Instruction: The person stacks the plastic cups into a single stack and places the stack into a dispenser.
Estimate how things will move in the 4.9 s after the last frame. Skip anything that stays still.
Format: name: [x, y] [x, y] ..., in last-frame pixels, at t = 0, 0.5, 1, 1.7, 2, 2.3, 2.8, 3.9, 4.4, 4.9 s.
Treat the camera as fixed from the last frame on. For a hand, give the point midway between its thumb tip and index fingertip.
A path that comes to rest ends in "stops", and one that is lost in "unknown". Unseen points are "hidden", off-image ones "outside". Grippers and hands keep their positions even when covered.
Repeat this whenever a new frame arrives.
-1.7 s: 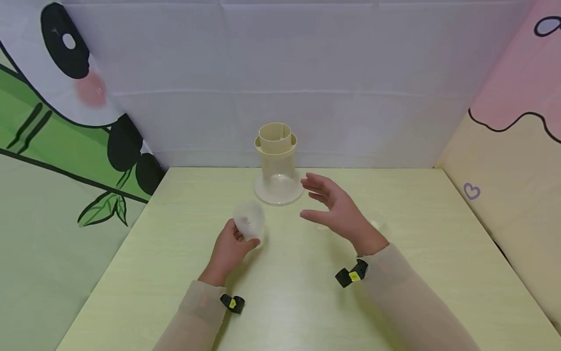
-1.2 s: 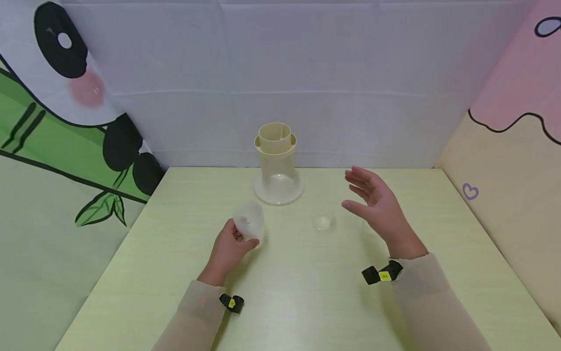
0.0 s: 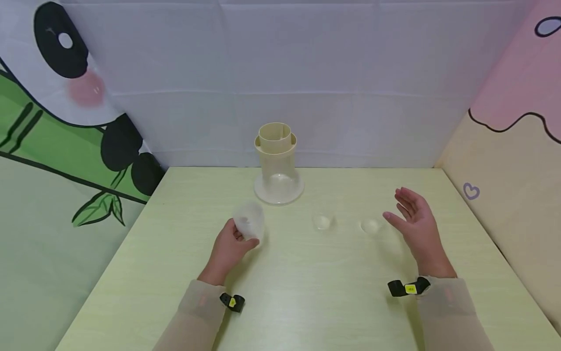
clear plastic cup: [373, 217] [373, 217] [372, 216] [374, 211] [381, 206] [386, 196] [377, 183] [321, 181] [297, 182] [278, 188]
right hand: [384, 200] [381, 206] [372, 208] [369, 204] [374, 198] [378, 189] [365, 178] [309, 176] [289, 178] [271, 183]

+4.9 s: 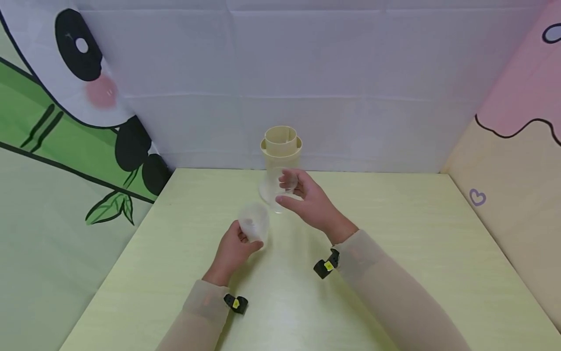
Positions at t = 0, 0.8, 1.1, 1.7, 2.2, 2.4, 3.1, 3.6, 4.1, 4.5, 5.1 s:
clear plastic cup: [278, 189] [255, 193] [253, 196] [252, 204] [253, 215] [254, 217] hidden hidden hidden hidden hidden
right hand: [273, 184] [248, 190] [246, 191] [246, 200] [247, 207] [249, 210] [255, 208] [265, 198] [293, 186] [319, 182] [342, 187]

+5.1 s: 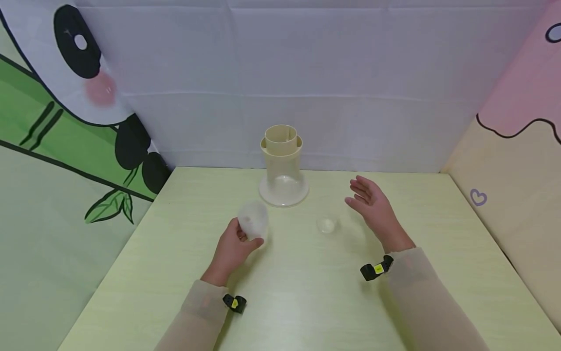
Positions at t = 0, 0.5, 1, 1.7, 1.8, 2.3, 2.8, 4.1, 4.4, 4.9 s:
clear plastic cup: [328, 217] [328, 217] [328, 217] [328, 216] [328, 216] [327, 215] [327, 213] [313, 195] [302, 191] [284, 188]
right hand: [343, 187] [340, 197] [333, 203] [322, 208] [322, 208] [320, 207] [320, 205] [304, 189] [295, 186] [278, 183]

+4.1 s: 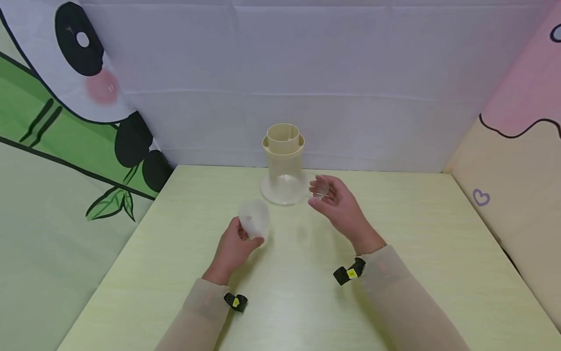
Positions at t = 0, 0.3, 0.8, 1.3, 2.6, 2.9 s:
clear plastic cup: [314, 194] [303, 190] [285, 187] [264, 185] [248, 196] [247, 199]
right hand: [305, 189] [296, 185] [279, 181] [258, 179] [244, 191] [243, 194]

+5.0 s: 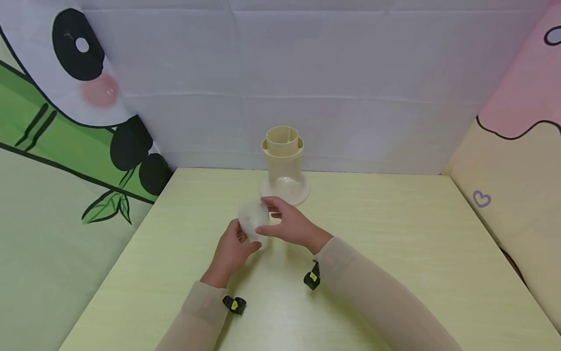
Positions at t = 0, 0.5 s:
left hand: [247, 229] [233, 228]

